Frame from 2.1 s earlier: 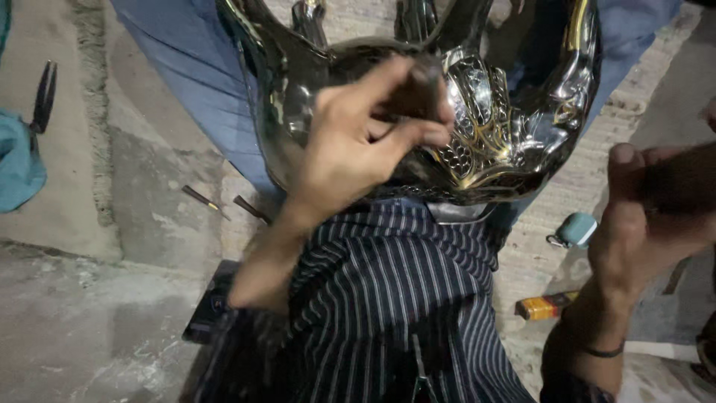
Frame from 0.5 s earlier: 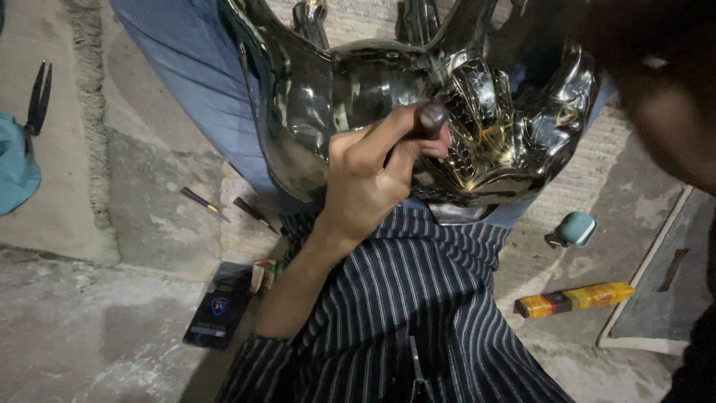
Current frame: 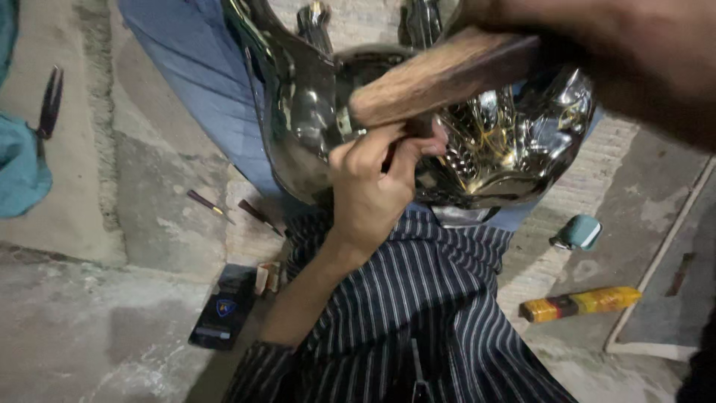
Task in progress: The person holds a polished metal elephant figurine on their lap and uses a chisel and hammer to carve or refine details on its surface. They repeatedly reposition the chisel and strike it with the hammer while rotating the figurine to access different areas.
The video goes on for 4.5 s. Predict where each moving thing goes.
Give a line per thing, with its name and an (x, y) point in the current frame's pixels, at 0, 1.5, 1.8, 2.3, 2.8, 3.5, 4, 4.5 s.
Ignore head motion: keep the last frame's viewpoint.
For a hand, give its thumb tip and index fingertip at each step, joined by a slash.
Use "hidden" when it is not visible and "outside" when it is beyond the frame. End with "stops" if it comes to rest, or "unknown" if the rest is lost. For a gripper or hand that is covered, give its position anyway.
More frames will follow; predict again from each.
metal chisel: (418, 130) (419, 113) (431, 123) (442, 149) (475, 164) (470, 193) (431, 111) (432, 112)
wooden mallet stick: (481, 69) (650, 16) (647, 32) (563, 130) (675, 202) (575, 205) (667, 166) outside
left hand: (421, 130)/(431, 121) (431, 130)/(435, 115) (426, 135)/(443, 116) (423, 138)/(465, 114) (432, 142)/(486, 152) (424, 149)/(480, 181) (428, 129)/(446, 109) (420, 128)/(440, 115)
right hand: (515, 63)/(485, 29) (554, 58)/(537, 28) (576, 69)/(567, 32) (601, 138)/(594, 80) (656, 161)/(655, 164) (569, 195)/(591, 182) (649, 143)/(679, 134) (615, 104)/(639, 57)

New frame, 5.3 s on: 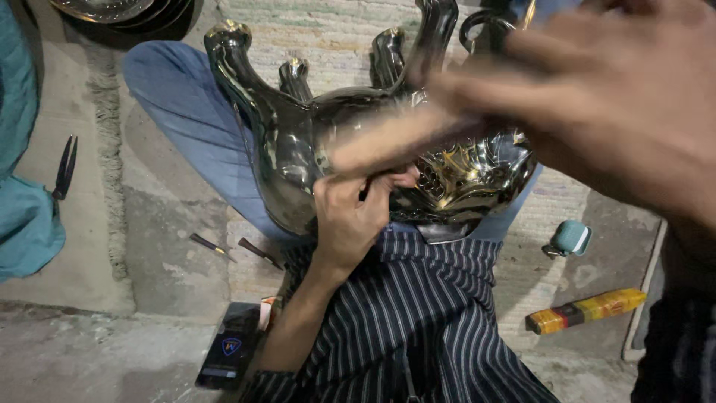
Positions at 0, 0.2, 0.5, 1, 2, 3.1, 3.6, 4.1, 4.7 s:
metal chisel: (388, 155) (384, 159) (379, 168) (392, 153) (426, 182) (411, 151) (425, 156) (415, 159) (399, 164)
wooden mallet stick: (447, 121) (489, 58) (438, 119) (494, 58) (530, 158) (656, 194) (652, 106) (611, 64) (472, 115)
left hand: (390, 166)/(402, 160) (386, 166)/(399, 161) (390, 166)/(399, 162) (397, 163)/(404, 154) (410, 170)/(439, 163) (411, 169)/(424, 144) (403, 172)/(424, 143) (404, 171)/(419, 157) (401, 170)/(408, 162)
right hand: (526, 105)/(474, 60) (498, 98)/(451, 57) (492, 111)/(429, 55) (531, 80)/(509, 37) (560, 162)/(568, 113) (578, 180)/(636, 165) (613, 114)/(634, 94) (543, 102)/(514, 75) (521, 106)/(481, 59)

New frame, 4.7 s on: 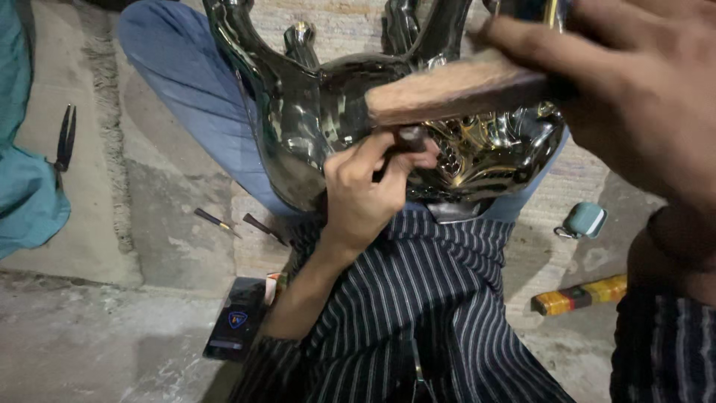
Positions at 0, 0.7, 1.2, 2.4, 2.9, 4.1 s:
wooden mallet stick: (492, 86) (517, 68) (576, 7) (544, 122) (709, 33) (680, 28)
right hand: (546, 76)/(507, 21) (549, 81)/(521, 17) (557, 89)/(549, 26) (590, 117)/(581, 76) (575, 86)/(568, 30) (558, 84)/(532, 29)

